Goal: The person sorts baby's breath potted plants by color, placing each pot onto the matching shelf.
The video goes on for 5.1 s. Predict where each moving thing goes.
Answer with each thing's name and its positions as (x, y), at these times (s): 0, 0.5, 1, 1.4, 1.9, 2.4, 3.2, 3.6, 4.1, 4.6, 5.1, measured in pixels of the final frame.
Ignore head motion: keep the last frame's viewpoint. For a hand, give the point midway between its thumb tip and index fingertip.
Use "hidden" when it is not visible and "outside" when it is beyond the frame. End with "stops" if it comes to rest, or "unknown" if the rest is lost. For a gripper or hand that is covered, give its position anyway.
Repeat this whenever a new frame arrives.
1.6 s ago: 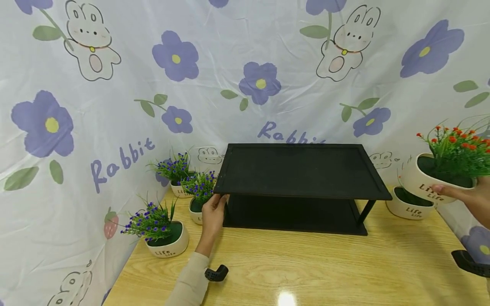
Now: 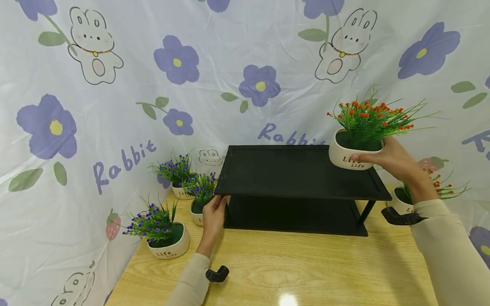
orange-flowered plant in white pot: (361, 140) (334, 140) (305, 139) (285, 139) (265, 140) (254, 145) (253, 151) stops
right hand: (355, 138) (327, 135) (297, 138) (276, 140) (260, 140) (250, 144) (250, 150) (251, 151) (260, 144) (296, 146) (346, 152)

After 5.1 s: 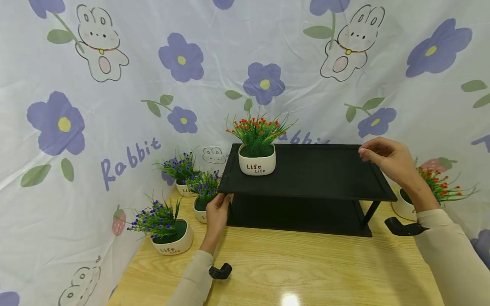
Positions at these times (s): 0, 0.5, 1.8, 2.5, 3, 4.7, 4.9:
right hand: (352, 152) (401, 169) (439, 203) (434, 202) (416, 196) unknown

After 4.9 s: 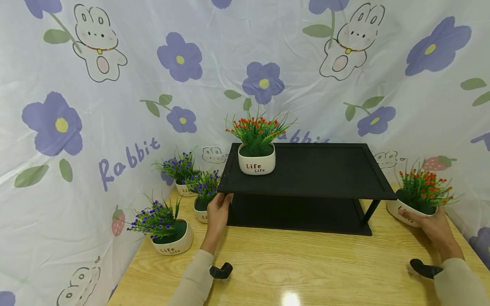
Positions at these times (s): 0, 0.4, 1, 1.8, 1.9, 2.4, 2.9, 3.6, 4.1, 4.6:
orange-flowered plant in white pot: (416, 200) (417, 200) (422, 197) (431, 186) (431, 185) (433, 176) (426, 164) (419, 152) (408, 142) (390, 138)
right hand: (411, 199) (413, 199) (414, 193) (424, 184) (426, 183) (428, 175) (424, 166) (411, 149) (404, 144) (385, 138)

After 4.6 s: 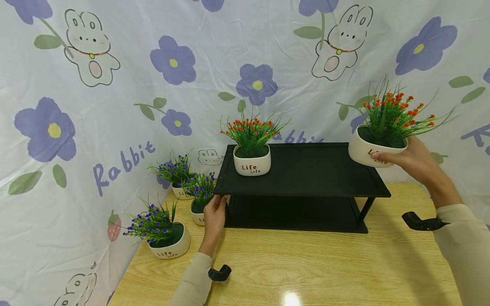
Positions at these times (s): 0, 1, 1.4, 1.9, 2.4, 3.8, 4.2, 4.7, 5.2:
orange-flowered plant in white pot: (382, 136) (348, 136) (338, 140) (333, 147) stops
right hand: (377, 136) (343, 134) (331, 140) (326, 146) (330, 150) (353, 151) (378, 163) (373, 187) (356, 194)

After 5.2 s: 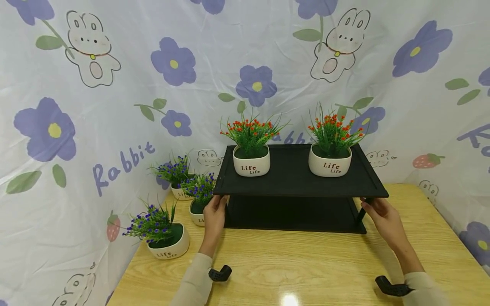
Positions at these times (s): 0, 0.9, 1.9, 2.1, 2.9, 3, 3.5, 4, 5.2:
purple-flowered plant in white pot: (163, 234) (163, 234) (163, 234) (163, 234) (163, 234) (164, 234) (165, 235) (166, 235) (189, 234)
left hand: (220, 191) (217, 193) (166, 233) (153, 242) (154, 237) (158, 236) (164, 237) (165, 236) (183, 236)

